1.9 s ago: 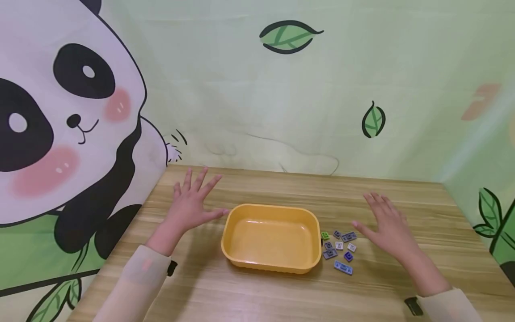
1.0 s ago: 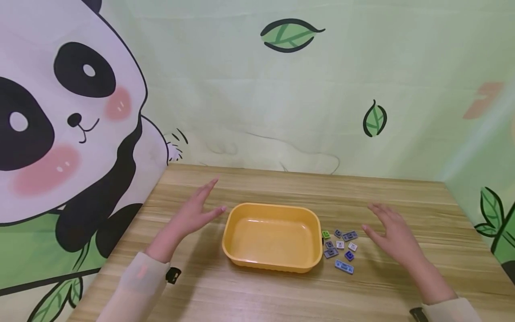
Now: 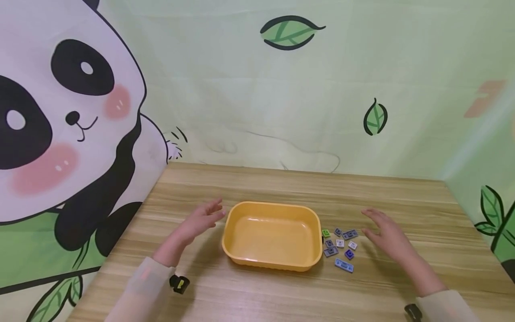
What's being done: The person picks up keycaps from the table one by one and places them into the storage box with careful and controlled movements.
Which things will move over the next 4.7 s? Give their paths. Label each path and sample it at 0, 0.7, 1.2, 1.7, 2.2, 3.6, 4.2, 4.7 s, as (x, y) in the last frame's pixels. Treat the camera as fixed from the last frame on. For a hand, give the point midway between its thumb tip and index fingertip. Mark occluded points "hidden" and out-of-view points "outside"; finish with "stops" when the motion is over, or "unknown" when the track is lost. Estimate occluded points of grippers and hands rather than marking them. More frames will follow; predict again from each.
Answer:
gray-blue rectangular keycap: (350, 234) (350, 234) (350, 234) (350, 234) (350, 236) (351, 232) (355, 227) (356, 219)
left hand: (224, 202) (227, 214) (229, 218) stops
right hand: (351, 216) (347, 226) (345, 227) (342, 229) (343, 229) (344, 227) (348, 222) (348, 216)

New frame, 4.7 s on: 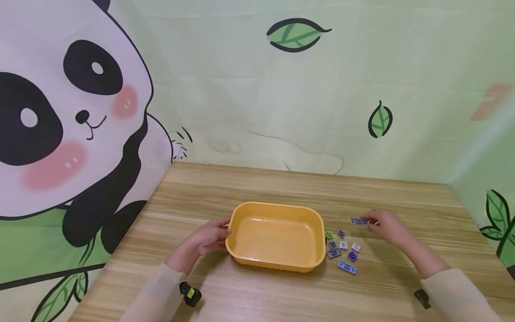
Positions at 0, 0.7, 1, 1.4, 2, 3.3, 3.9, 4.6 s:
gray-blue rectangular keycap: (360, 221) (349, 211) (337, 208) (321, 205) (305, 202) (278, 207) (268, 213) (262, 221)
right hand: (352, 218) (341, 208) (330, 206) (315, 202) (301, 199) (276, 204) (266, 210) (261, 216)

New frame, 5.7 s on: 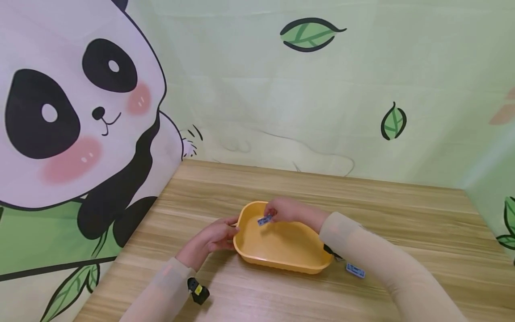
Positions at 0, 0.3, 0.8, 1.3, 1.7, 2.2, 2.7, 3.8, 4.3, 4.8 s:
gray-blue rectangular keycap: (265, 220) (261, 222) (257, 226) stops
right hand: (265, 214) (261, 216) (258, 219) (258, 221) (256, 221) (256, 222) (256, 222) (264, 215) (273, 218) (293, 216)

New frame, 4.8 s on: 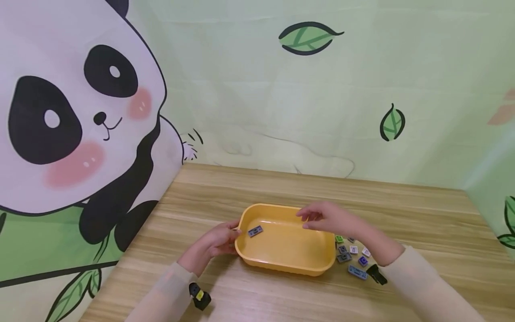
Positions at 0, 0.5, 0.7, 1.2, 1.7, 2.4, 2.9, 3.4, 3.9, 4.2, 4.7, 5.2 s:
small white square keycap: (366, 252) (366, 252) (366, 252) (366, 252) (366, 252) (366, 252) (367, 251) (366, 251) (366, 250) (367, 250) (368, 248) (370, 240)
right hand: (293, 218) (321, 218) (330, 222) (351, 234) (360, 242) (358, 245) (356, 245) (354, 244) (354, 244) (355, 244) (356, 242) (358, 235)

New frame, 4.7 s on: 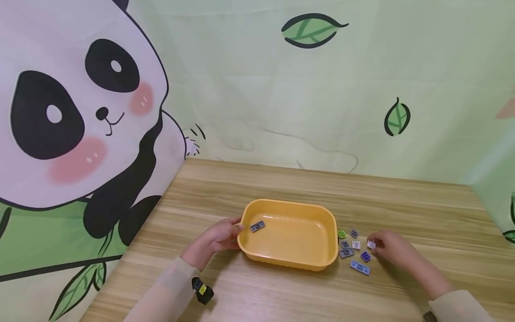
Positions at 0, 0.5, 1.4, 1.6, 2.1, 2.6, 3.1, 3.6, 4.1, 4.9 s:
small white square keycap: (371, 244) (373, 237) (363, 223) (360, 217) (344, 209) (331, 208) (316, 197) (306, 199) (287, 200) (272, 207)
right hand: (359, 238) (361, 231) (351, 218) (348, 214) (333, 208) (320, 204) (308, 196) (297, 198) (281, 198) (267, 204)

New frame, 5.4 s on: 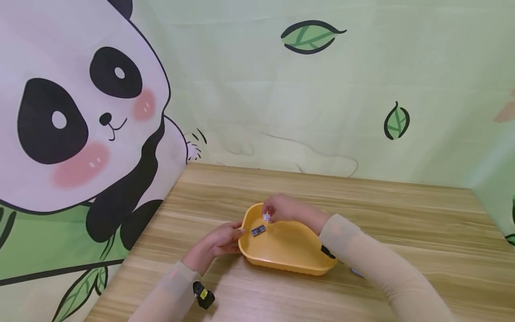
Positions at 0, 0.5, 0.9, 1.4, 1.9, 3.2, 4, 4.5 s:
small white square keycap: (266, 217) (268, 222) (271, 227) (271, 228) stops
right hand: (264, 215) (268, 219) (269, 222) (271, 225) (271, 226) (276, 216) (298, 206) (335, 203)

